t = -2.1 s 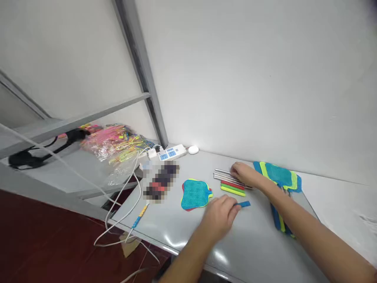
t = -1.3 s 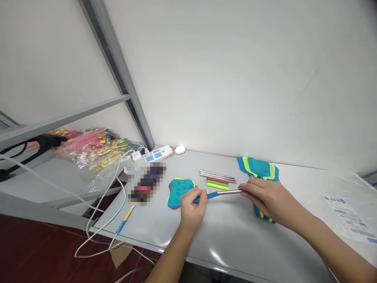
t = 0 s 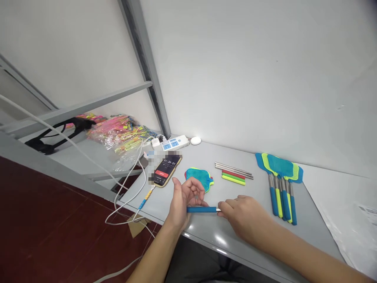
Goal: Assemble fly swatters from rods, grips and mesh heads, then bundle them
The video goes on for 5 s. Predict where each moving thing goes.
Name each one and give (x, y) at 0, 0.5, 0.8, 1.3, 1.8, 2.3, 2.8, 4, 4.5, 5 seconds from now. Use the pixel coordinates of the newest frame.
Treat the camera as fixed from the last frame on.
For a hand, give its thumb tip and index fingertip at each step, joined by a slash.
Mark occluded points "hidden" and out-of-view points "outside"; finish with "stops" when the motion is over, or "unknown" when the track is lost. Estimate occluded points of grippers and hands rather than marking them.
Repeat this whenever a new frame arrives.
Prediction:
blue handle grip: (201, 209) (189, 208) (170, 203) (201, 204) (228, 205) (237, 213) stops
telescopic metal rod: (219, 209) (201, 205) (176, 190) (178, 182) (240, 190) (254, 203) (256, 206) (256, 209) stops
blue mesh swatter head: (199, 178) (199, 178) (194, 183) (212, 176) (298, 202) (303, 192) (302, 190) (296, 194) (298, 196) (293, 194)
left hand: (174, 177)/(202, 190) (198, 204)/(199, 211) (176, 204)/(178, 213) (180, 193)/(186, 202) (241, 204)/(242, 203) (248, 213)/(249, 211) (249, 216)/(250, 212) (251, 217)/(252, 224) (249, 219)/(253, 214) (253, 216)/(255, 218)
right hand: (222, 211)/(226, 217) (202, 205)/(205, 202) (194, 196)/(195, 171) (229, 185)/(222, 178) (315, 209)/(291, 182) (299, 193)/(294, 177) (293, 191)/(290, 177) (278, 198)/(272, 196) (280, 200)/(273, 199) (276, 200)/(268, 199)

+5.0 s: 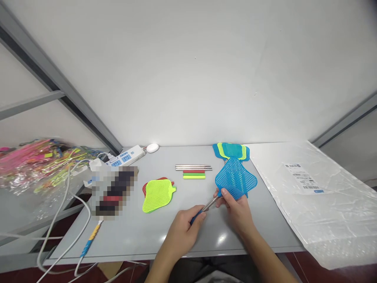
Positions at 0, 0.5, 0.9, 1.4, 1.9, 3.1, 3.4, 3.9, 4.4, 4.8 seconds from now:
blue handle grip: (196, 217) (179, 222) (163, 227) (142, 234) (163, 225) (157, 209) (155, 202) (146, 206) (141, 208) (168, 216)
telescopic metal rod: (210, 204) (207, 203) (213, 214) (208, 210) (227, 210) (249, 199) (269, 202) (269, 196) (273, 210) (280, 212)
blue mesh swatter head: (236, 178) (237, 181) (246, 198) (272, 190) (305, 199) (373, 189) outside hidden hidden hidden
left hand: (207, 212)/(213, 211) (201, 214)/(203, 212) (211, 219)/(215, 219) (189, 218)/(188, 226) (209, 215)/(207, 220) (205, 206)/(201, 208) (199, 202)/(195, 206) (194, 203)/(190, 204) (178, 202)/(183, 210) (139, 211)/(154, 215)
right hand: (223, 189)/(220, 189) (221, 193)/(218, 192) (214, 210)/(218, 222) (242, 195)/(245, 196) (223, 199)/(229, 219) (265, 187)/(268, 207) (260, 187)/(264, 209) (272, 182)/(275, 201) (256, 195)/(260, 217) (262, 195)/(270, 218)

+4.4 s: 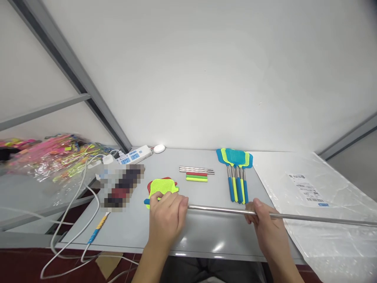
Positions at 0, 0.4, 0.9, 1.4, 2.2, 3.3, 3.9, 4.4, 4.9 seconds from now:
blue handle grip: (148, 201) (171, 212) (151, 253) outside outside outside outside (145, 278) (108, 280)
telescopic metal rod: (271, 215) (277, 217) outside outside outside outside outside outside (218, 277)
left hand: (181, 199)/(185, 208) (146, 203)/(158, 210) (124, 255)/(144, 248) outside outside outside (99, 281)/(118, 280) (137, 277)/(155, 270) (101, 275)/(120, 275)
right hand: (256, 200)/(258, 222) (261, 200)/(269, 224) (279, 246)/(277, 265) outside outside (306, 277)/(300, 282) (299, 270)/(293, 271) (271, 280)/outside (317, 274)/(299, 262)

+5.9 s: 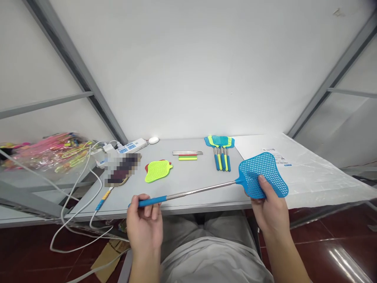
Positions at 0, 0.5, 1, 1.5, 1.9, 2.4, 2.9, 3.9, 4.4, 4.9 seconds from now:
blue handle grip: (148, 202) (147, 205) (191, 204) (216, 216) (210, 172) (219, 160) (220, 164) stops
telescopic metal rod: (201, 189) (197, 193) (220, 192) (219, 196) (209, 148) (219, 142) (218, 145) (219, 145) (214, 144) hidden
blue mesh swatter head: (262, 176) (262, 180) (255, 177) (227, 164) (207, 133) (217, 136) (217, 140) stops
left hand: (137, 196)/(145, 198) (137, 196)/(148, 199) (187, 199)/(187, 215) (218, 225)/(214, 226) (213, 162)/(207, 171) (219, 151)/(217, 156) (219, 154)/(216, 160) (220, 153)/(217, 159) (189, 163)/(189, 171) (189, 169)/(191, 159)
right hand: (260, 176)/(263, 169) (254, 180)/(257, 178) (248, 178)/(251, 180) (216, 190)/(210, 191) (225, 179)/(220, 177) (234, 165)/(230, 170) (232, 164)/(228, 169) (232, 163)/(228, 168) (220, 157)/(220, 160) (188, 146)/(187, 148)

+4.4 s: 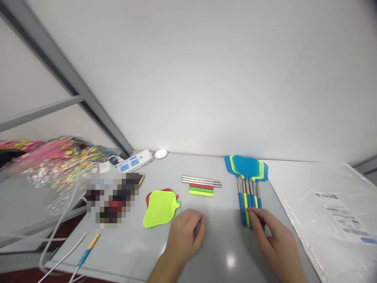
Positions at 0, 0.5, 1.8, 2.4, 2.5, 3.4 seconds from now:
neon yellow handle grip: (201, 193) (201, 193) (201, 227) (196, 254) (205, 269) (149, 262)
telescopic metal rod: (201, 182) (201, 182) (237, 222) (228, 241) (223, 247) (196, 239)
left hand: (201, 217)/(199, 230) (200, 224)/(203, 206) (192, 233)/(201, 230) (187, 270)/(198, 259) (191, 282)/(201, 268) (123, 227)/(147, 232)
right hand: (253, 221)/(248, 217) (200, 180)/(200, 180) (242, 245)/(237, 237) (234, 274)/(227, 266) (225, 278)/(221, 272) (191, 255)/(189, 265)

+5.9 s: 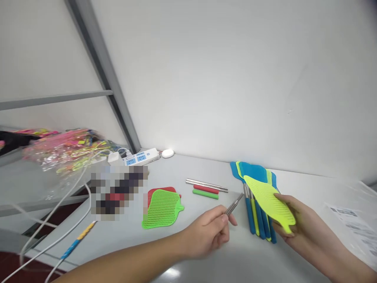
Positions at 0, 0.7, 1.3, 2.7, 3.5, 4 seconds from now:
neon yellow handle grip: hidden (213, 228) (209, 232) hidden (206, 250) outside
telescopic metal rod: (234, 205) (239, 210) (238, 215) (235, 217) (238, 220) (249, 263)
neon yellow mesh swatter head: (270, 201) (272, 196) (272, 199) (276, 204) (263, 196) (283, 226)
left hand: (228, 216)/(234, 227) (230, 216)/(232, 232) (230, 220)/(234, 238) (230, 224)/(219, 235) (237, 224)/(241, 235) (253, 267)/outside
right hand: (276, 196)/(275, 202) (276, 199)/(274, 214) (274, 206)/(280, 226) (270, 215)/(288, 246) (264, 208)/(280, 232) (250, 247)/(259, 282)

